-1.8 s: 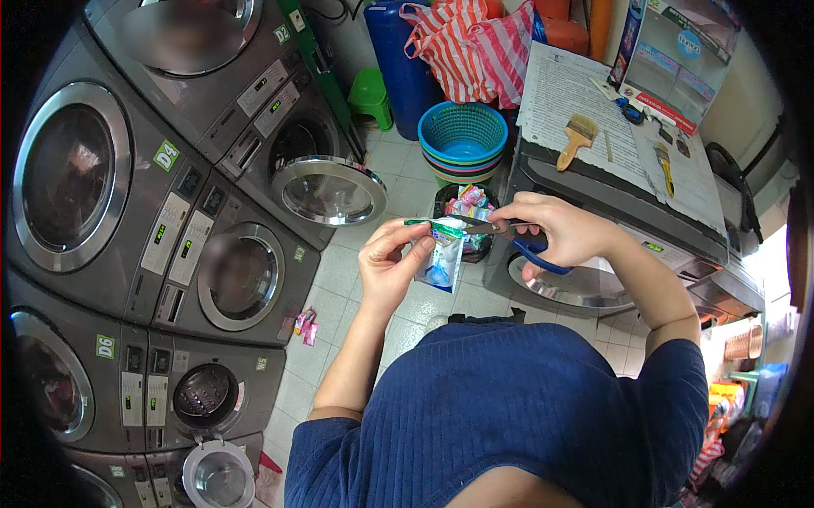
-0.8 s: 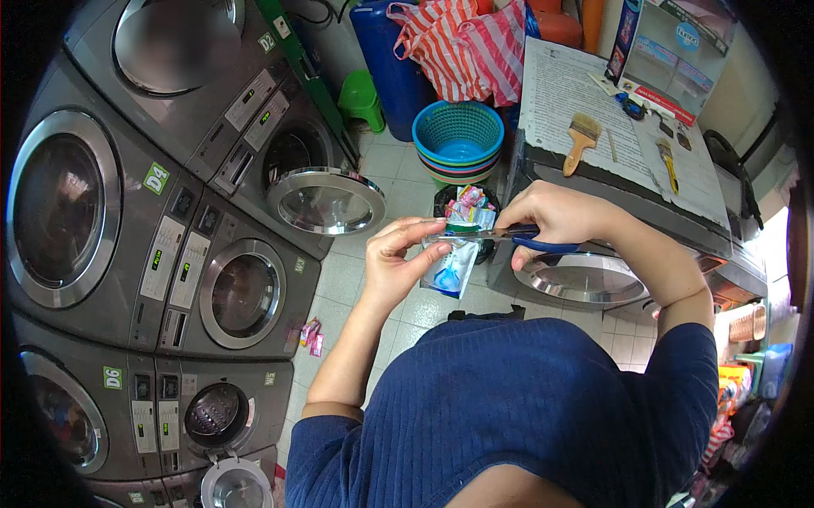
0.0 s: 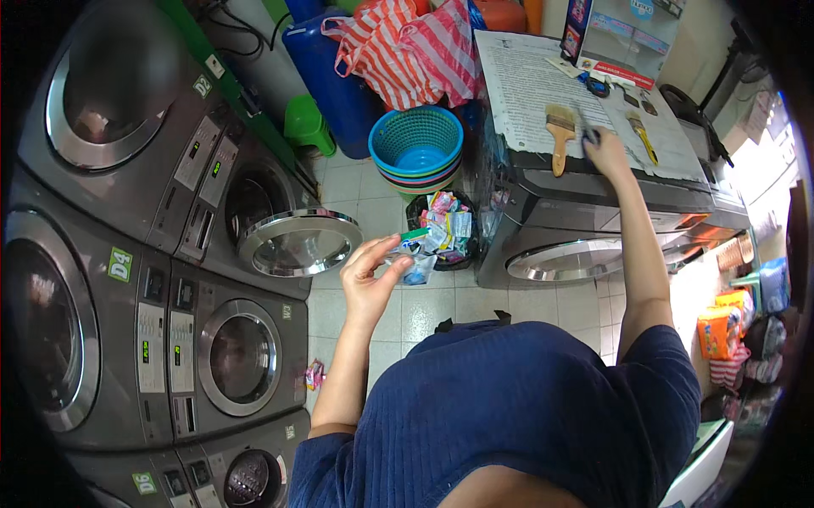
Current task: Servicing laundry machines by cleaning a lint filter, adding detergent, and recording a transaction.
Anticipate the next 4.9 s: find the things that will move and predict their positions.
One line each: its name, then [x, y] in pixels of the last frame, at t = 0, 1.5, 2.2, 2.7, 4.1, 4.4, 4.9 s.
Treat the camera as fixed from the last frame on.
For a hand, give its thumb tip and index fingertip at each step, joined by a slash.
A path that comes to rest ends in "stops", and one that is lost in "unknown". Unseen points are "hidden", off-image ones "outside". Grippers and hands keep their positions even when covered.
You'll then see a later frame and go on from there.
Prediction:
detergent sachet: [416, 257] [351, 462] outside hidden hidden hidden hidden
left hand: [411, 261]/[400, 239] [345, 462]/[317, 472] outside outside unknown
right hand: [582, 153]/[585, 145] [414, 318]/[411, 312] outside unknown

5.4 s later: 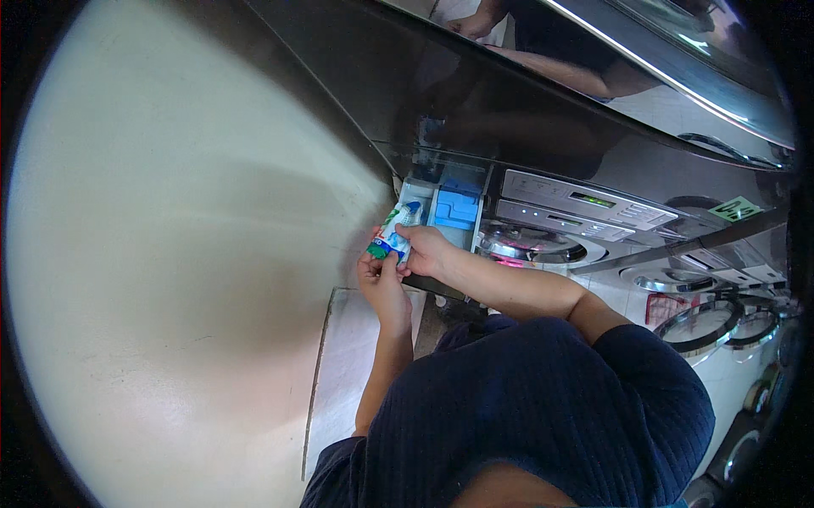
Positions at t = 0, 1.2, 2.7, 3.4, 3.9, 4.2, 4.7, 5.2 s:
detergent sachet: [396, 232] [411, 238] [413, 236] [414, 238] [454, 276] [559, 294] [663, 407] [661, 458]
washer detergent drawer: [438, 226] [438, 226] [438, 226] [438, 226] [430, 220] [430, 196] hidden hidden
left hand: [393, 251]/[382, 244] [405, 250]/[396, 248] [409, 250]/[416, 265] [415, 258]/[413, 272] [418, 276]/[411, 271] [423, 201]/[416, 194] [632, 341]/[636, 332] [736, 365]/[736, 363]
right hand: [396, 222]/[382, 227] [414, 220]/[405, 222] [411, 219]/[402, 226] [411, 217]/[408, 222] [431, 284]/[435, 284] [554, 317]/[560, 298] [655, 414]/[659, 409] [662, 454]/[655, 458]

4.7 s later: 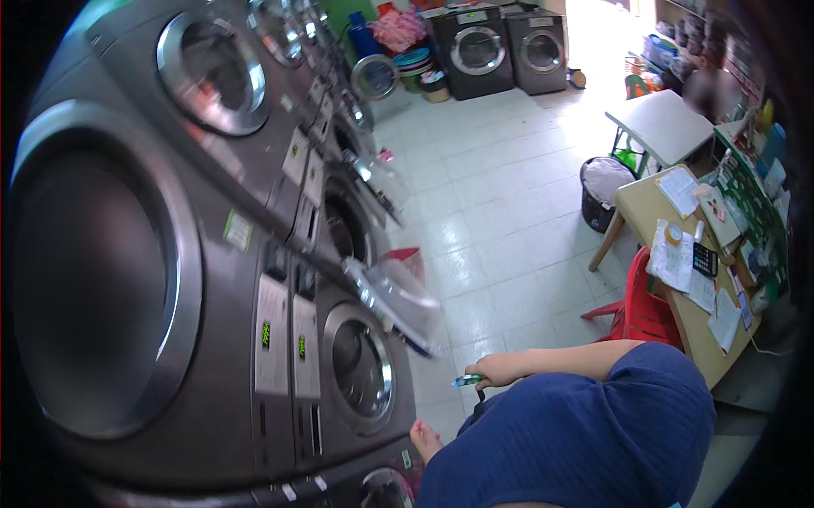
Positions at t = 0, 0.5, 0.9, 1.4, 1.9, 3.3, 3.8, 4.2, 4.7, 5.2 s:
detergent sachet: [468, 378] [534, 227] [586, 219] [506, 93] [467, 89] hidden hidden hidden hidden hidden
left hand: [427, 433]/[417, 429] [395, 242]/[394, 240] [431, 97]/[433, 105] [425, 168]/[424, 173] [403, 114]/[402, 119] [491, 118]/[494, 123] [489, 127]/[491, 133] [498, 137]/[501, 140] [550, 196]/[553, 199] [671, 282]/[675, 287]
right hand: [477, 390]/[473, 378] [531, 234]/[538, 235] [574, 215]/[578, 220] [502, 93]/[507, 94] [459, 89]/[465, 92] [402, 118]/[401, 121] [386, 149]/[387, 147] [430, 193]/[426, 197] [466, 266]/[459, 271] [462, 391]/[459, 398]

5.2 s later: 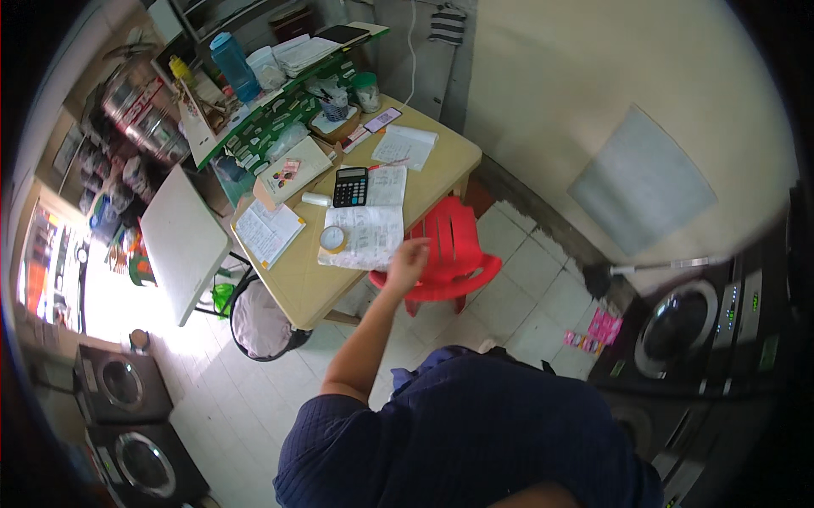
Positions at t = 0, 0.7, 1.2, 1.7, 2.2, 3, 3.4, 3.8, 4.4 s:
red plastic chair: [443, 254] [427, 281] [424, 353] [314, 239] stops
blue cup of pens: [334, 105] [334, 105] [334, 105] [330, 118] [358, 130] [375, 135] stops
crumpled clear plastic bag: [331, 89] [331, 89] [331, 89] [321, 91] [345, 101] [320, 122] [325, 122] [368, 133] [384, 132]
folded pink banknote: [289, 169] [289, 169] [289, 169] [289, 169] [289, 169] [300, 174] [304, 174] [318, 162] [320, 165]
left hand: [425, 249]/[426, 242] [409, 334]/[397, 343] [374, 423]/[363, 432] [305, 210]/[295, 210] [291, 198]/[276, 203] [301, 181]/[297, 188] [306, 184]/[306, 183] [318, 171]/[317, 172] [322, 173]/[322, 174]
right hand: [563, 385]/[568, 381] [541, 215]/[542, 215] [440, 142]/[437, 143] [336, 125]/[329, 112] [372, 127]/[367, 120] [345, 134]/[346, 134] [348, 130]/[345, 131] [396, 141]/[395, 142] [398, 140]/[398, 141]

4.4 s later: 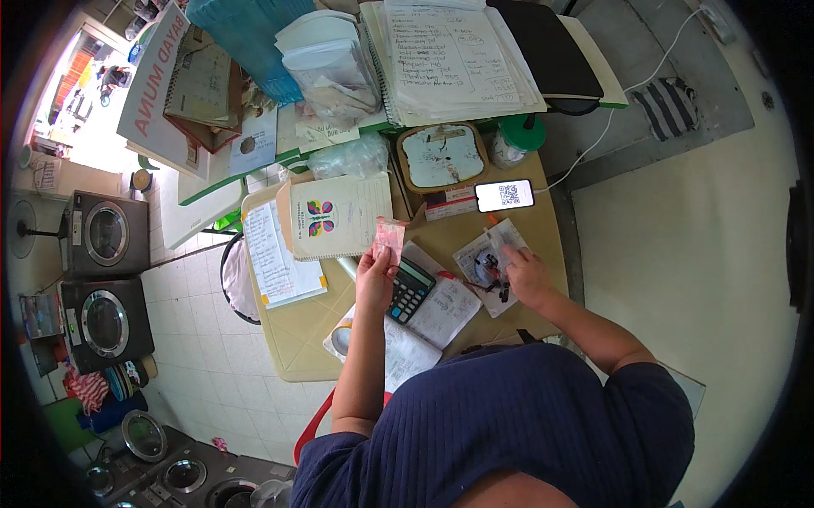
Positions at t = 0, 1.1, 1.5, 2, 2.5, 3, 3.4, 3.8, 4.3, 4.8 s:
folded pink banknote: [388, 239] [394, 234] [388, 228] [386, 228] [389, 225] [438, 161] [444, 168] hidden hidden hidden
worn white and tan container lid: [441, 155] [441, 155] [441, 155] [441, 155] [440, 151] [482, 129] [480, 134] [444, 159] [438, 166] [440, 158]
left hand: [384, 247]/[384, 243] [385, 239]/[385, 235] [383, 234]/[382, 229] [383, 237]/[382, 234] [383, 233]/[384, 230] [424, 164]/[417, 153] [410, 168]/[409, 155] [380, 213]/[381, 208] [409, 194]/[396, 188] [434, 230]/[429, 205]
right hand: [511, 269]/[510, 268] [511, 275]/[512, 271] [434, 202]/[431, 168] [417, 190]/[420, 158] [422, 180]/[425, 153] [487, 133]/[484, 117] [485, 143]/[483, 127] [434, 194]/[421, 180] [473, 169]/[478, 155] [496, 177]/[495, 178]

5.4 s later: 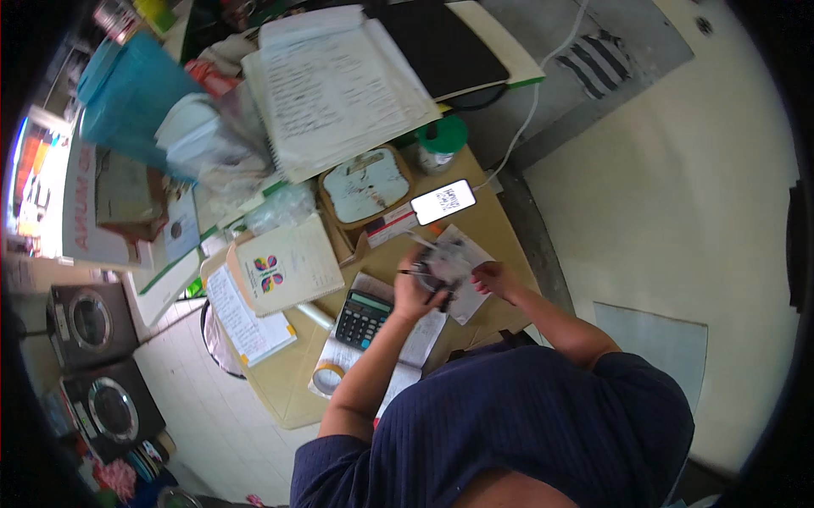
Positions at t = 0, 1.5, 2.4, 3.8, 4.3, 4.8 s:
blue cup of pens: [431, 271] [352, 188] stops
crumpled clear plastic bag: [448, 260] [353, 168] stops
gray and white striped cloth: [595, 63] [603, 65] [662, 272] [590, 350] [558, 335] [611, 316]
left hand: [443, 287]/[420, 245] [578, 168]/[574, 165] [590, 216]/[594, 211] [507, 300]/[514, 259] [473, 289]/[462, 269] [518, 289]/[538, 263]
right hand: [478, 270]/[473, 272] [624, 67]/[620, 69] [604, 201]/[600, 206] [527, 309]/[509, 279] [521, 310]/[501, 288] [546, 282]/[533, 251]

